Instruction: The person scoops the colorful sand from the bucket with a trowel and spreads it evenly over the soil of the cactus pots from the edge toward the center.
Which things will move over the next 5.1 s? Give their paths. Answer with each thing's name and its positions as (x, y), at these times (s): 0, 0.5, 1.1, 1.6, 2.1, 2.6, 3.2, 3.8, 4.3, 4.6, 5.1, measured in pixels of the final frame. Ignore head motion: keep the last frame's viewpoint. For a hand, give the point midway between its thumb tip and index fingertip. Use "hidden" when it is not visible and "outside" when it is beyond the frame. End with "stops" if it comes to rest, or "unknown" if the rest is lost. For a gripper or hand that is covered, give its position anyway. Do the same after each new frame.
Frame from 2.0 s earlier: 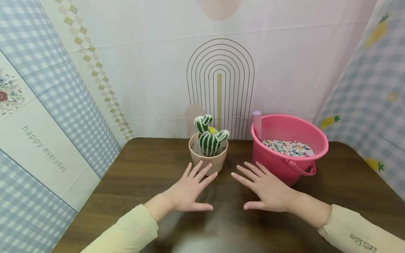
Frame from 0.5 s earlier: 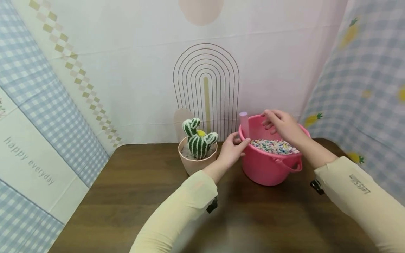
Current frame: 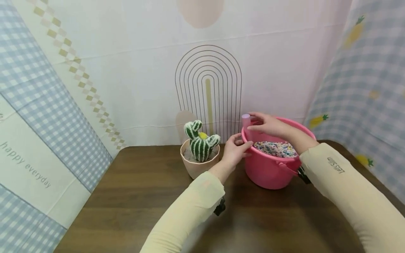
purple trowel with pink handle: (247, 132) (268, 120) (294, 123) (300, 132) (274, 129) (279, 135) (280, 138) (281, 130) (287, 128) (291, 127) (290, 124)
left hand: (248, 137) (249, 137) (249, 137) (248, 137) (249, 138) (249, 138) (249, 138) (249, 138) (249, 138) (249, 138) (239, 139)
right hand: (250, 121) (274, 108) (291, 112) (300, 123) (279, 118) (283, 125) (285, 126) (297, 118) unknown

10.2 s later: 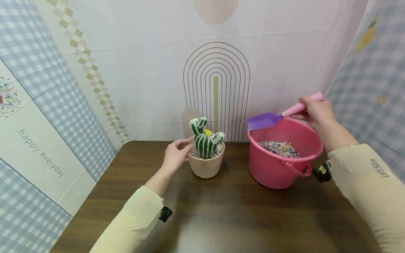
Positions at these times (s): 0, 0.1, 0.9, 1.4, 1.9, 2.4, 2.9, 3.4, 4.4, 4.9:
purple trowel with pink handle: (283, 115) (289, 113) (305, 126) (296, 136) (294, 144) (290, 143) (284, 134) (290, 130) (296, 128) (291, 125)
left hand: (194, 144) (200, 143) (254, 140) (255, 135) (255, 135) (255, 135) (255, 135) (254, 135) (254, 136) (241, 145)
right hand: (299, 101) (304, 100) (310, 115) (300, 124) (298, 130) (296, 129) (299, 121) (307, 118) (315, 117) (311, 114)

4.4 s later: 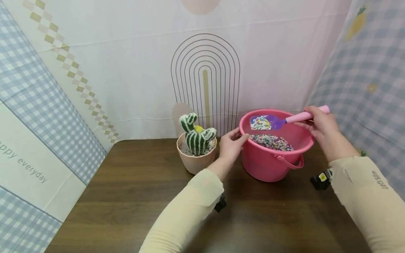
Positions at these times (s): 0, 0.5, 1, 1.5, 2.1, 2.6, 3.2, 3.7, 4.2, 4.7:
purple trowel with pink handle: (287, 119) (283, 117) (273, 115) (269, 115) (268, 115) (262, 117) (248, 118) (244, 119) (242, 119) (240, 118)
left hand: (246, 130) (234, 139) (209, 141) (183, 144) (184, 142) (186, 143) stops
right hand: (305, 108) (302, 105) (290, 104) (286, 104) (284, 103) (277, 105) (259, 108) (258, 106) (254, 107) (251, 106)

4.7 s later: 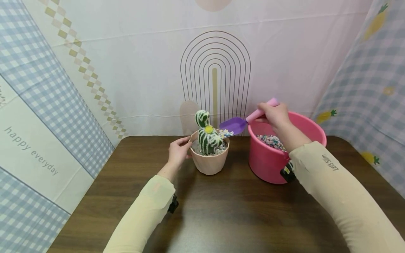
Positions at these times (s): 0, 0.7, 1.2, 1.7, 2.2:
purple trowel with pink handle: (247, 119) (247, 117) (254, 116) (276, 111) (296, 112)
left hand: (194, 140) (194, 140) (193, 141) (205, 149) (241, 153)
right hand: (260, 107) (256, 106) (268, 104) (292, 99) (316, 99)

